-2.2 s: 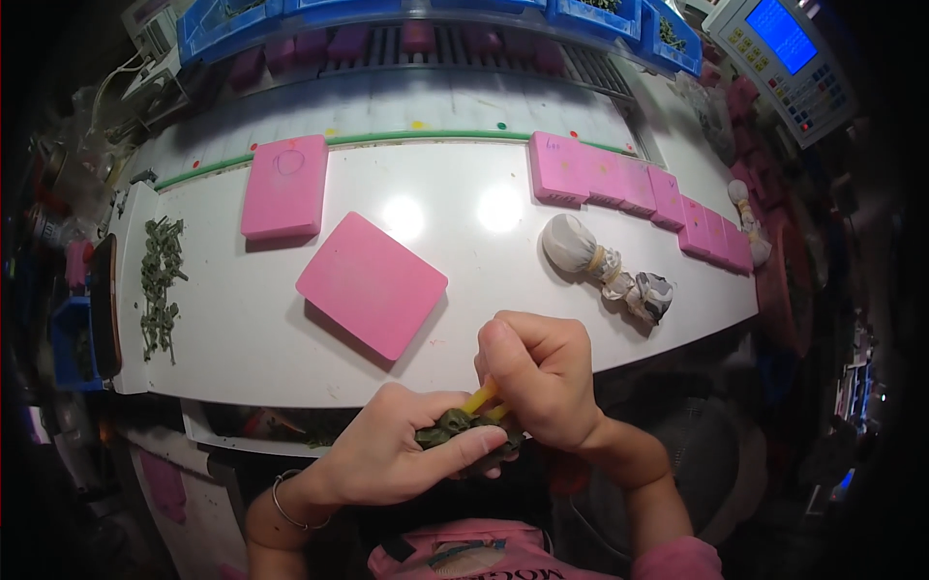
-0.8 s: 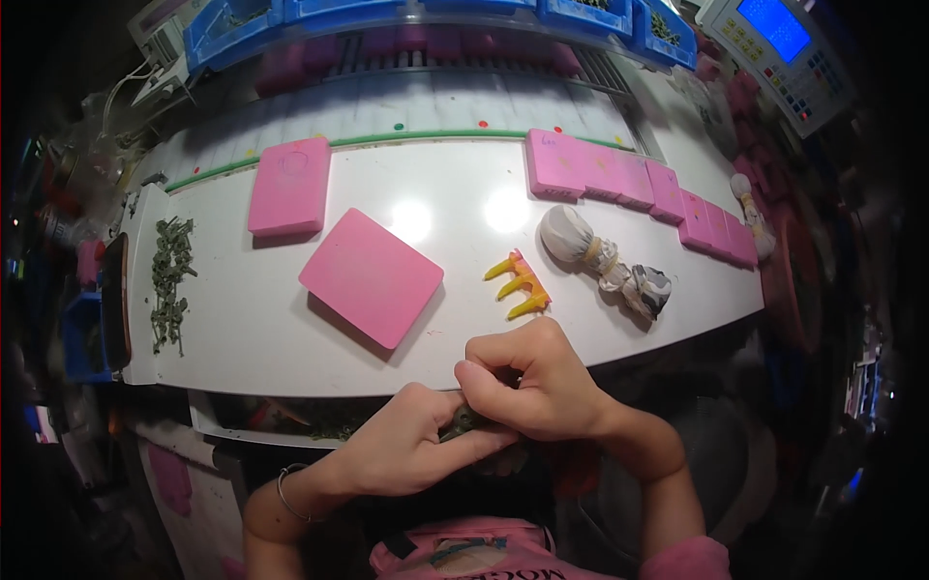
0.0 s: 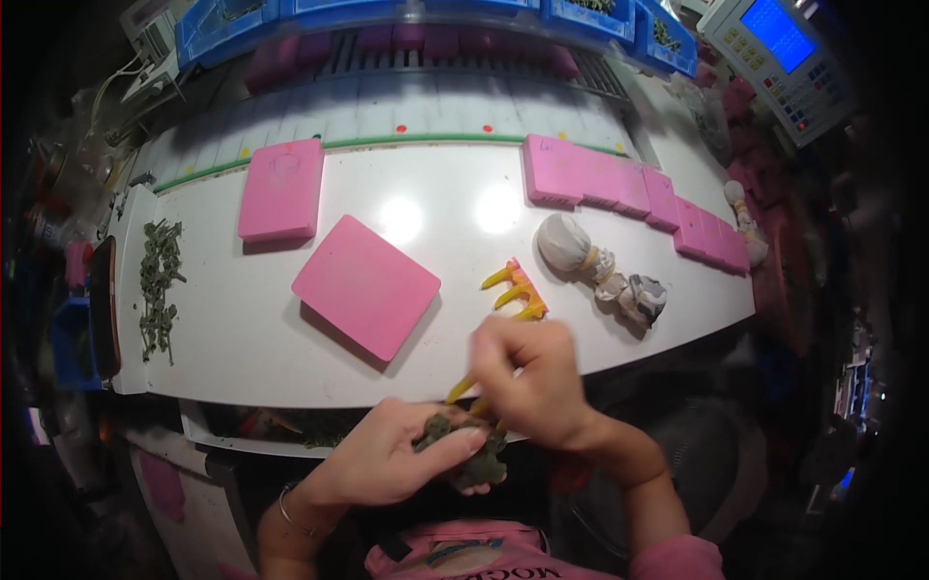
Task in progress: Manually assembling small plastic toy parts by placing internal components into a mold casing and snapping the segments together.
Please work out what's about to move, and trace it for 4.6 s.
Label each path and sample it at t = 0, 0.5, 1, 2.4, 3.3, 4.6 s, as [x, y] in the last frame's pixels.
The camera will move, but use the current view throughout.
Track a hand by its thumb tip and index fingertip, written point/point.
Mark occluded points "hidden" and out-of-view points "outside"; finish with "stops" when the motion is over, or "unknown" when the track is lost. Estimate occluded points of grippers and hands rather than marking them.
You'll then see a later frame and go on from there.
pink hinged rubber mold: [366, 287] [366, 287] [366, 287] [368, 304] [394, 311] [407, 297]
green molded parts cluster: [464, 448] [436, 420] [457, 399] hidden hidden hidden
yellow three-pronged insert: [472, 396] [471, 309] stops
white tied cloth powder pouch: [597, 267] [597, 267] [597, 267] [580, 260] [470, 328] [445, 364]
left hand: [479, 453]/[486, 462] [464, 422]/[465, 401] [455, 415]/[413, 342] [377, 352]/[361, 300] [429, 398]/[352, 278] [426, 410]/[353, 261]
right hand: [500, 305]/[505, 349] [491, 314]/[498, 293] [499, 381]/[485, 342] [599, 296]/[587, 235] [489, 372]/[431, 331] [461, 402]/[402, 375]

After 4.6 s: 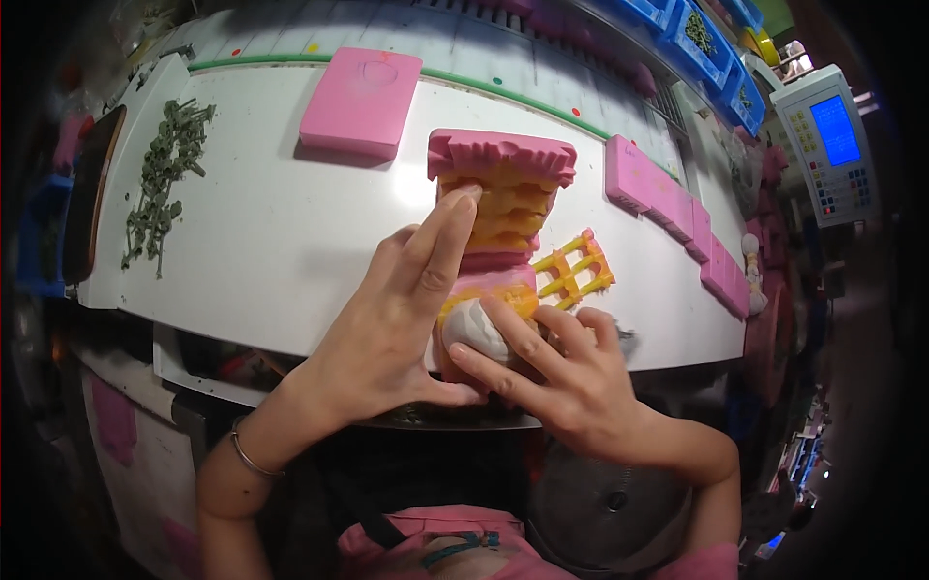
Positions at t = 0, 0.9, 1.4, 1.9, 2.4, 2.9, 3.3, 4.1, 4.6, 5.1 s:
pink hinged rubber mold: [493, 254] [493, 246] [492, 248] [507, 265] [498, 265] [485, 288] [483, 287] [484, 288] [486, 293] [483, 296]
yellow three-pronged insert: [585, 265] [585, 265] [585, 265] [585, 265] [585, 265] [565, 300] [558, 311] [503, 219] [504, 226] [499, 226]
white tied cloth powder pouch: [515, 335] [551, 203] [548, 171] [538, 180] [636, 244] [646, 247] stops
left hand: [473, 382]/[476, 196] [507, 294]/[443, 143] [500, 309]/[430, 136] [508, 323]/[427, 138] [485, 348]/[428, 133] [470, 378]/[418, 164] [482, 386]/[434, 167] [482, 389]/[430, 177] [479, 402]/[477, 213] [473, 391]/[504, 258]
right hand: [521, 378]/[475, 339] [545, 234]/[507, 182] [548, 212]/[498, 148] [518, 207]/[480, 155] [622, 271]/[628, 224] [568, 288]/[571, 261] [565, 322]/[576, 298] [509, 242]/[527, 228] [504, 245]/[485, 241] [509, 239]/[491, 233]

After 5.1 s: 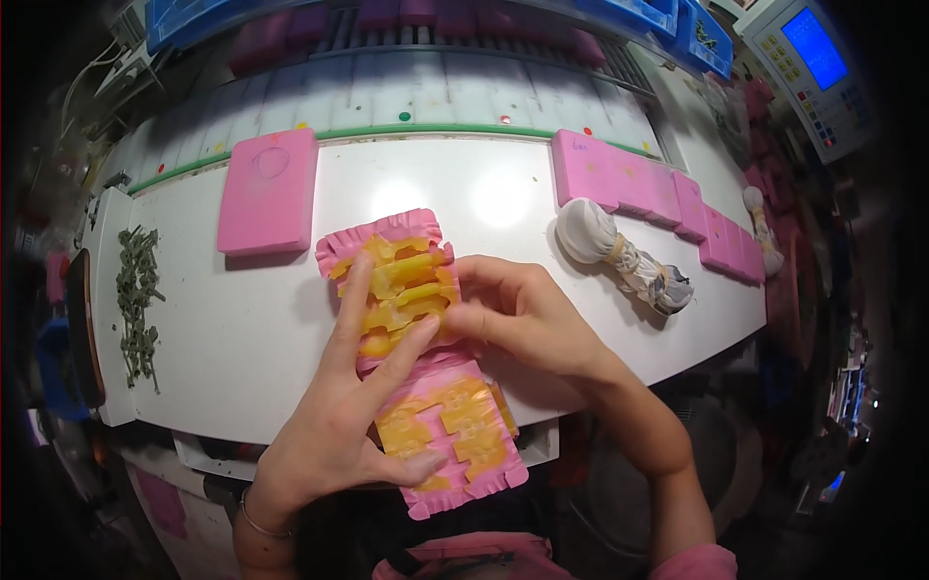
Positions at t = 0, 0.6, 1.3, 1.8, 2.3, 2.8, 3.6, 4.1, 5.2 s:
pink hinged rubber mold: [427, 367] [409, 390] [404, 399] [402, 405] [395, 408] [402, 410] [407, 407] [405, 415] [404, 418]
yellow three-pronged insert: [422, 294] [412, 325] [420, 340] [429, 342] hidden hidden [430, 351] [407, 352] [402, 355]
left hand: [438, 457]/[437, 325] [406, 398]/[354, 323] [389, 308]/[354, 296] [408, 334]/[331, 260] [393, 322]/[335, 267] [403, 362]/[332, 252] [425, 456]/[293, 300] [454, 484]/[347, 323] [439, 453]/[328, 333]
right hand: [441, 300]/[428, 293] [425, 322]/[416, 292] [420, 351]/[406, 300] [423, 353]/[416, 275] [408, 350]/[421, 283] [430, 346]/[418, 266] [414, 386]/[412, 295] [414, 390]/[400, 328] [423, 350]/[416, 332]

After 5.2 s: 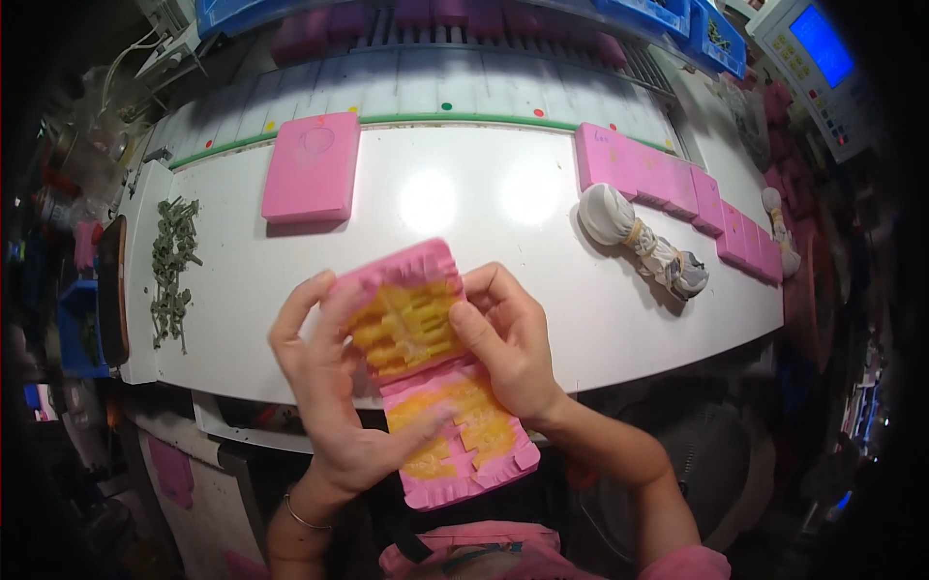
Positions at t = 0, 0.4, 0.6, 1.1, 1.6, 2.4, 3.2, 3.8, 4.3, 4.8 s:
pink hinged rubber mold: [430, 371] [422, 392] [424, 399] [449, 368] [451, 365] [448, 368] [459, 352] [454, 351] [460, 360] [481, 388]
yellow three-pronged insert: hidden hidden hidden hidden [528, 422] [517, 399] [395, 313] [422, 295] [422, 298] [448, 337]
left hand: [461, 406]/[367, 281] [420, 305]/[389, 289] [417, 300]/[383, 289] [493, 410]/[383, 230] [474, 448]/[422, 304] [480, 437]/[440, 328] [388, 336]/[371, 281] [406, 314]/[397, 262] [422, 325]/[430, 291] [435, 361]/[430, 329]
right hand: [451, 310]/[446, 296] [458, 335]/[437, 317] [433, 343]/[437, 314] [441, 304]/[471, 264] [554, 428]/[551, 411] [539, 386]/[534, 368] [486, 355]/[462, 265] [488, 363]/[460, 266] [490, 355]/[460, 267] [492, 325]/[524, 252]

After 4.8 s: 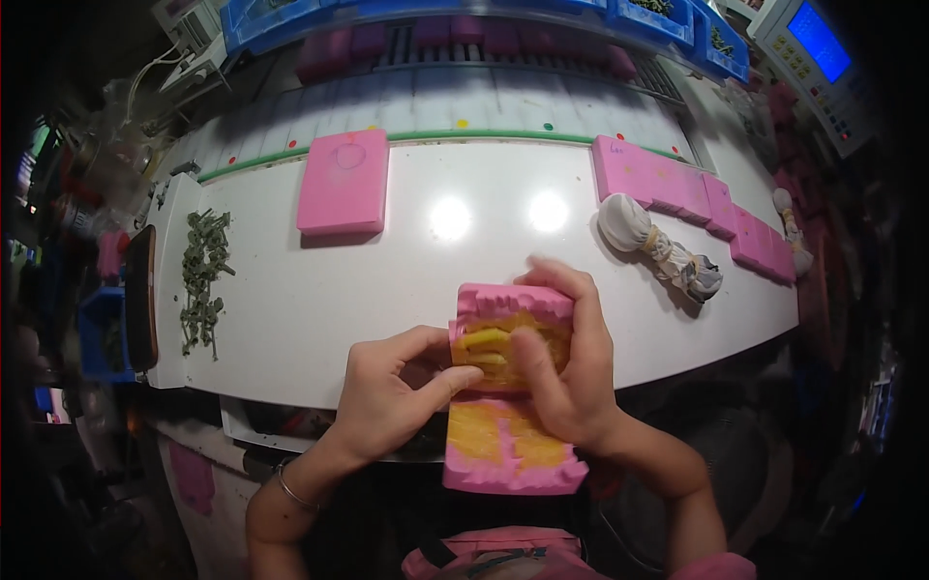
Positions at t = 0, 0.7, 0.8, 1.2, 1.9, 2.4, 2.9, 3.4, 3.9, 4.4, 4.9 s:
pink hinged rubber mold: [508, 391] [500, 404] [500, 401] [495, 402] [486, 417] [490, 414] [497, 425] [493, 417] [488, 411] [494, 433] [491, 373]
yellow three-pronged insert: [476, 345] [472, 368] [468, 366] [461, 371] [450, 380] [454, 374] hidden hidden hidden hidden hidden
left hand: [463, 367]/[458, 338] [476, 376]/[476, 331] [476, 373]/[477, 331] [477, 358]/[471, 311] [473, 412]/[439, 291] [467, 409]/[455, 340] [484, 429]/[456, 319] [481, 405]/[470, 362] [464, 389]/[459, 355] [508, 444]/[426, 298] [418, 351]/[433, 288]
right hand: [518, 332]/[546, 262] [516, 344]/[517, 299] [512, 344]/[513, 299] [506, 339]/[505, 294] [487, 399]/[529, 269] [491, 402]/[508, 309] [514, 408]/[501, 355] [504, 404]/[498, 357] [498, 405]/[494, 359] [495, 405]/[509, 358] [495, 350]/[507, 310]

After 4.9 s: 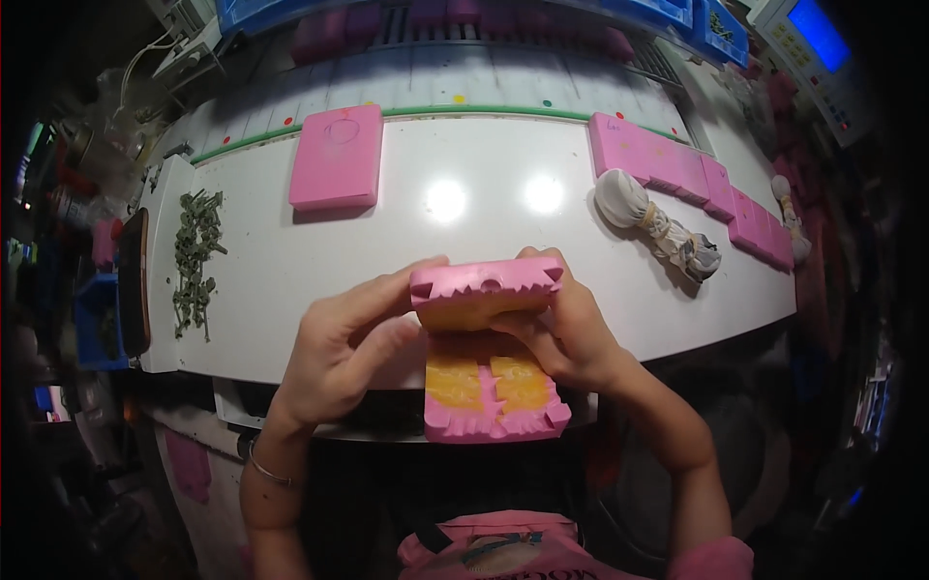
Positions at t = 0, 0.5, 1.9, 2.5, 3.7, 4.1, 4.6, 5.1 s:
pink hinged rubber mold: [488, 345] [496, 342] [513, 343] [505, 336] [441, 180] [440, 170] [292, 312] [292, 312]
pink rubber mold block: hidden hidden hidden hidden [147, 470] [147, 470] [280, 568] [239, 528]
left hand: [412, 322]/[427, 257] [432, 312]/[433, 272] [491, 388]/[463, 321] [485, 384]/[463, 315] [382, 185]/[308, 138] [356, 250]/[307, 201] [266, 546]/[245, 556] [297, 529]/[240, 523]
right hand: [491, 323]/[504, 280] [493, 320]/[503, 268] [545, 355]/[552, 304] [529, 368]/[544, 303] [480, 162]/[475, 156] [497, 136]/[501, 118] [303, 373]/[277, 378] [289, 505]/[236, 492]

